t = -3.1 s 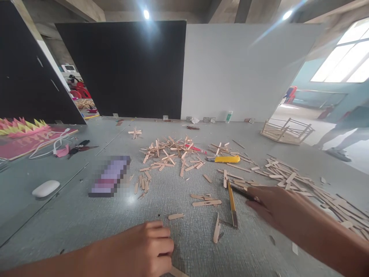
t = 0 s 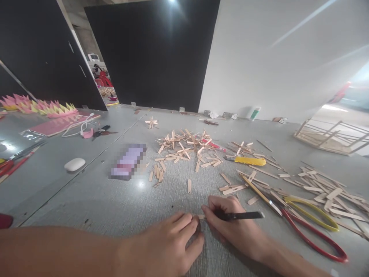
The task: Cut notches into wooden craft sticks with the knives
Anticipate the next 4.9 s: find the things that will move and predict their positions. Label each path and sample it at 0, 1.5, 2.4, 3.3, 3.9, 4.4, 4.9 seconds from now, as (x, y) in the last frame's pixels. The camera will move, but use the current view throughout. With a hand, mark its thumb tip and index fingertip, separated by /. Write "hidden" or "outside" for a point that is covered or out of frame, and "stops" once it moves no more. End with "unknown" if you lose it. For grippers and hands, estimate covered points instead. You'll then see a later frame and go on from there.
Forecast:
black pen: (238, 216) (236, 203) (233, 212) (232, 212) (235, 209) (243, 200) (234, 214)
left hand: (194, 246)/(197, 237) (195, 256)/(198, 236) (199, 261)/(198, 239) (198, 260)/(198, 239) (200, 267)/(199, 240) (192, 255)/(196, 238) (191, 253)/(197, 235)
right hand: (202, 208)/(221, 222) (203, 198)/(218, 217) (200, 205)/(213, 223) (199, 203)/(214, 222) (200, 204)/(215, 221) (206, 191)/(220, 212) (199, 203)/(212, 222)

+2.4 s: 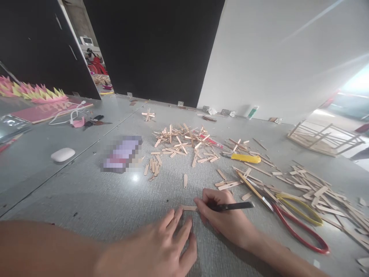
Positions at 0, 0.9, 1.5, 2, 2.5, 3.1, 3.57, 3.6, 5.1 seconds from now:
black pen: (228, 207) (227, 207) (230, 205) (239, 195) (229, 209) (228, 209) (230, 209) (230, 209) (241, 187)
left hand: (193, 255)/(192, 233) (192, 254)/(192, 232) (195, 261)/(193, 234) (187, 249)/(191, 232) (185, 247)/(192, 229) (188, 250)/(193, 229) (187, 250)/(193, 230) (187, 250)/(192, 230) (183, 252)/(191, 240)
right hand: (196, 199)/(208, 217) (195, 198)/(209, 216) (196, 198)/(210, 215) (203, 186)/(215, 207) (195, 198)/(207, 217) (195, 199)/(210, 217) (196, 199)/(209, 217) (196, 198)/(209, 217) (210, 177)/(219, 200)

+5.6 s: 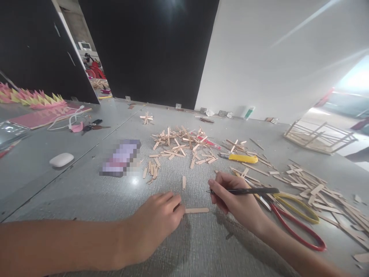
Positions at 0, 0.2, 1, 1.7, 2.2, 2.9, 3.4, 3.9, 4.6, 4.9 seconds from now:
black pen: (244, 191) (243, 193) (228, 210) (228, 210) (228, 210) (239, 196) (230, 209) (228, 210) (235, 190) (232, 203)
left hand: (173, 214)/(176, 219) (162, 215)/(172, 223) (187, 243)/(191, 225) (187, 239)/(190, 226) (187, 241)/(190, 226) (189, 252)/(193, 239) (187, 243)/(191, 225) (186, 242)/(190, 226) (185, 252)/(189, 241) (190, 247)/(191, 224)
right hand: (208, 179)/(219, 198) (205, 182)/(217, 201) (193, 204)/(207, 216) (194, 204)/(207, 216) (194, 205)/(208, 217) (202, 190)/(216, 207) (195, 205)/(210, 216) (195, 204)/(211, 217) (209, 181)/(219, 197) (199, 201)/(213, 212)

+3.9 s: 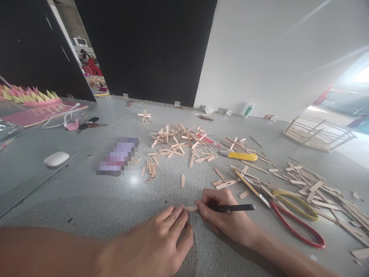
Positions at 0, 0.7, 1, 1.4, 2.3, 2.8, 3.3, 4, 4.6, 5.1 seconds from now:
black pen: (228, 209) (235, 188) (232, 202) (229, 208) (228, 207) stops
left hand: (185, 242)/(189, 225) (184, 253)/(188, 241) (190, 247)/(190, 224) (184, 240)/(189, 222) (178, 237)/(189, 221) (180, 239)/(190, 221) (179, 237)/(190, 220) (178, 236)/(189, 220) (176, 240)/(190, 220) (176, 242)/(190, 221)
right hand: (194, 203)/(210, 216) (208, 180)/(218, 196) (198, 200)/(213, 211) (195, 205)/(209, 215) (195, 204)/(209, 217) (195, 201)/(208, 215) (196, 203)/(212, 215) stops

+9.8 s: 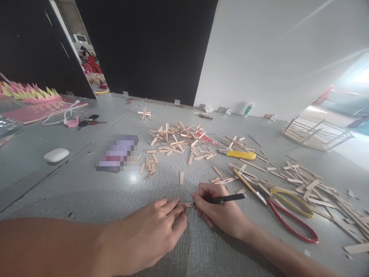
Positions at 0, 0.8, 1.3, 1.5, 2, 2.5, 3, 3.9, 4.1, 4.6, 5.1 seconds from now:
black pen: (221, 199) (220, 199) (219, 200) (219, 199) (222, 199) (219, 200) (220, 199) (222, 197) (222, 196) (227, 193) (228, 185)
left hand: (173, 236)/(188, 215) (174, 237)/(187, 216) (174, 237)/(187, 215) (174, 238)/(187, 216) (173, 238)/(187, 216) (173, 239)/(187, 217) (172, 237)/(187, 216) (173, 238)/(187, 216) (173, 238)/(188, 215) (174, 237)/(187, 216) (176, 217)/(182, 220)
right hand: (189, 197)/(203, 208) (189, 196)/(203, 208) (188, 196)/(204, 209) (189, 196)/(205, 210) (189, 195)/(204, 208) (188, 197)/(204, 209) (192, 194)/(205, 208) (194, 195)/(208, 208) (195, 195)/(207, 208) (196, 192)/(210, 203) (202, 182)/(213, 195)

